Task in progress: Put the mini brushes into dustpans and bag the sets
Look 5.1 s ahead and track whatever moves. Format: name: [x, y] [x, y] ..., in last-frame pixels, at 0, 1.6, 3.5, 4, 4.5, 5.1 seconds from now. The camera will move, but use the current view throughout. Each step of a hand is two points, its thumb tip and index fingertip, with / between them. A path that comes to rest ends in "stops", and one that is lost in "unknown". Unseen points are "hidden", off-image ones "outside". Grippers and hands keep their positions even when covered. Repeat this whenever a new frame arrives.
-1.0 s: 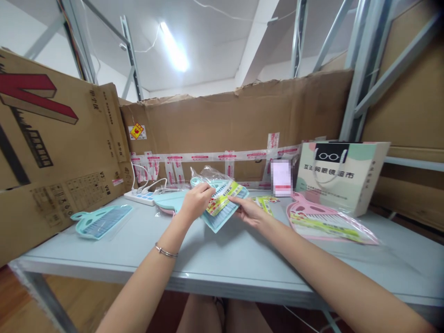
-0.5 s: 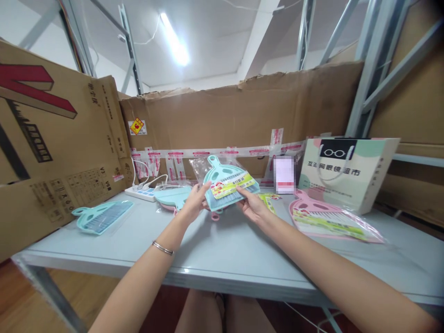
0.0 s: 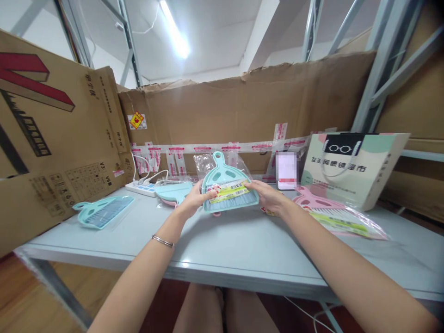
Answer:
bagged teal dustpan and brush set: [226, 188] [229, 201] [259, 240] [346, 218] [330, 216] [323, 204]
teal dustpan: [173, 191] [173, 191] [173, 191] [173, 191] [173, 188] [185, 172]
left hand: [218, 193]/[215, 183] [217, 203]/[220, 195] [233, 236]/[226, 227] [210, 235]/[211, 221] [179, 201]/[188, 200] [175, 179]/[185, 176]

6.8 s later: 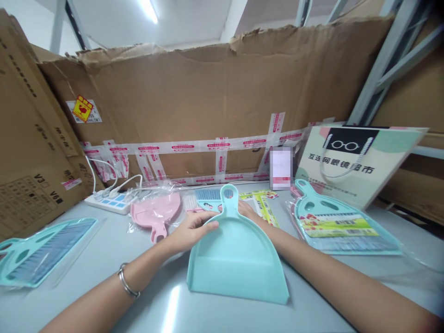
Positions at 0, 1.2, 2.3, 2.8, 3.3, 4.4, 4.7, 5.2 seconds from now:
teal dustpan: [236, 257] [202, 246] [236, 265] [236, 271] [236, 269] [236, 268] [238, 263] [238, 258]
teal mini brush: [209, 199] [236, 236] [230, 251] [229, 256] [232, 254] [232, 252] [234, 248] [233, 244]
yellow-green label card: [257, 195] [257, 195] [257, 195] [257, 195] [257, 195] [239, 204] [240, 204] [247, 206]
left hand: [219, 222]/[229, 217] [210, 208]/[216, 207] [224, 221]/[225, 232] [226, 227]/[220, 241] [231, 234]/[230, 230] [229, 230]/[229, 227] [226, 230]/[226, 219] [225, 228]/[223, 215]

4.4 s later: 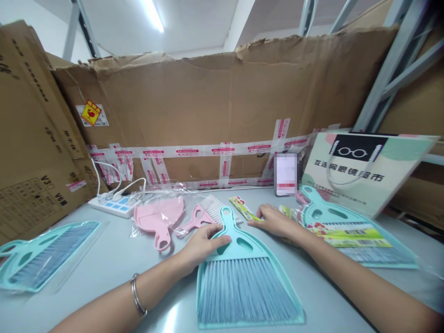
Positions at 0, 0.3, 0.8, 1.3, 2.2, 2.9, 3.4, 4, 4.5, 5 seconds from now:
teal dustpan: [243, 277] [245, 273] [244, 267] [238, 257] [239, 257] [231, 243] [231, 232] [236, 219] [250, 202] [234, 227]
teal mini brush: [238, 260] [239, 256] [239, 252] [234, 244] [233, 237] [227, 228] [227, 217] [230, 206] [243, 192] [225, 221]
yellow-green label card: [244, 210] [245, 210] [252, 213] [263, 195] [232, 252] [231, 246] [236, 231] [236, 219] [252, 202] [237, 224]
left hand: [234, 237]/[234, 234] [231, 237]/[231, 225] [230, 235]/[228, 221] [227, 232]/[224, 232] [224, 222]/[225, 228] [226, 232]/[222, 216] [223, 226]/[216, 206] [206, 202]/[206, 196] [180, 212]/[186, 207] [179, 204]/[181, 210]
right hand: [249, 221]/[258, 219] [252, 223]/[254, 211] [260, 228]/[258, 211] [267, 188]/[267, 187] [243, 241]/[240, 238] [247, 231]/[242, 225] [247, 214]/[256, 196] [241, 213]/[240, 206] [253, 203]/[257, 191] [240, 216]/[235, 210]

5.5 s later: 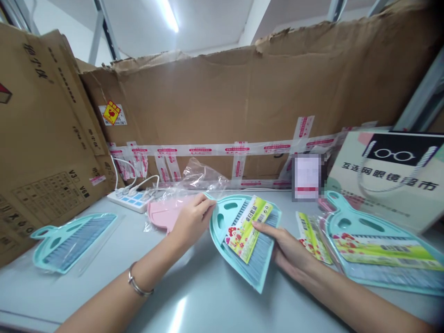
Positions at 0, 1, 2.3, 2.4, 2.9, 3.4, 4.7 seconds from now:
teal dustpan: [243, 233] [250, 221] [246, 217] [247, 216] [242, 203] [246, 194] [244, 199]
teal mini brush: [234, 225] [240, 209] [243, 205] [244, 205] [242, 196] [244, 186] [240, 191]
yellow-green label card: [248, 228] [259, 219] [244, 216] [245, 215] [242, 207] [249, 200] [257, 206]
clear plastic bag: [203, 180] [240, 197] [244, 200] [244, 200] [243, 207] [247, 201] [246, 204]
left hand: [213, 207]/[218, 208] [237, 237]/[246, 231] unknown
right hand: [250, 222]/[245, 219] [251, 223]/[248, 217] [260, 212]/[257, 209] [261, 212]/[258, 209] [262, 210]/[258, 203] [264, 211]/[271, 206] [265, 210]/[265, 205]

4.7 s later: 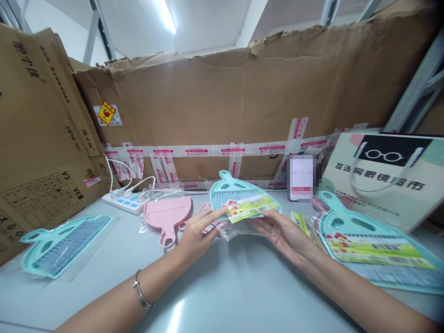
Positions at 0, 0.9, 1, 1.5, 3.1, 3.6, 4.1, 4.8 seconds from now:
teal dustpan: [240, 200] [236, 193] [234, 191] [235, 201] hidden hidden [375, 248] [375, 248]
teal mini brush: [235, 191] [235, 185] [232, 185] [233, 194] hidden hidden [364, 234] [364, 234]
yellow-green label card: [253, 207] [239, 199] [239, 201] [239, 211] hidden hidden [402, 271] [402, 271]
clear plastic bag: [241, 205] [236, 194] [234, 192] [235, 202] hidden hidden [376, 251] [376, 251]
pink dustpan: [167, 214] [167, 214] [167, 214] [167, 214] [167, 214] [167, 214] [166, 212] [200, 196]
left hand: [222, 224]/[229, 210] [212, 209]/[208, 201] [212, 208]/[204, 194] [213, 209]/[207, 206] [218, 212]/[218, 213] [207, 215]/[212, 211] [195, 225]/[198, 216] [183, 208]/[191, 210]
right hand: [260, 211]/[261, 206] [258, 210]/[266, 198] [256, 213]/[266, 188] [257, 209]/[259, 203] unknown

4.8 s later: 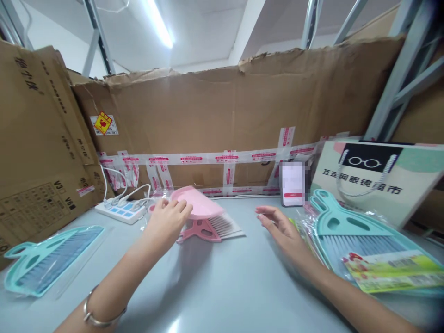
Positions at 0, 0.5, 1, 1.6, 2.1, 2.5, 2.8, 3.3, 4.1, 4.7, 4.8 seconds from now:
pink dustpan: [194, 203] [229, 255] [181, 185] [193, 207] [223, 253] [232, 258] [233, 263] [242, 274] [242, 274] [225, 290] [225, 290]
pink mini brush: [214, 228] [214, 228] [214, 228] [215, 229] [227, 231] [232, 239] [231, 243] [243, 257] [242, 257] [226, 268] [226, 267]
left hand: [178, 216]/[186, 218] [205, 217]/[207, 214] [163, 188]/[164, 183] [179, 195]/[183, 190] [217, 223]/[214, 201] [222, 233]/[223, 209] [224, 235]/[224, 213] [227, 238]/[232, 222] [228, 238]/[233, 224] [225, 227]/[228, 234] [224, 227]/[228, 232]
right hand: [262, 215]/[258, 210] [247, 235]/[238, 229] [226, 232]/[223, 227] [232, 220]/[227, 223] [243, 213]/[241, 212] [238, 219]/[242, 204] [234, 220]/[227, 207] [236, 222]/[230, 225] [232, 223]/[231, 227] [220, 231]/[216, 233] [220, 230]/[216, 233]

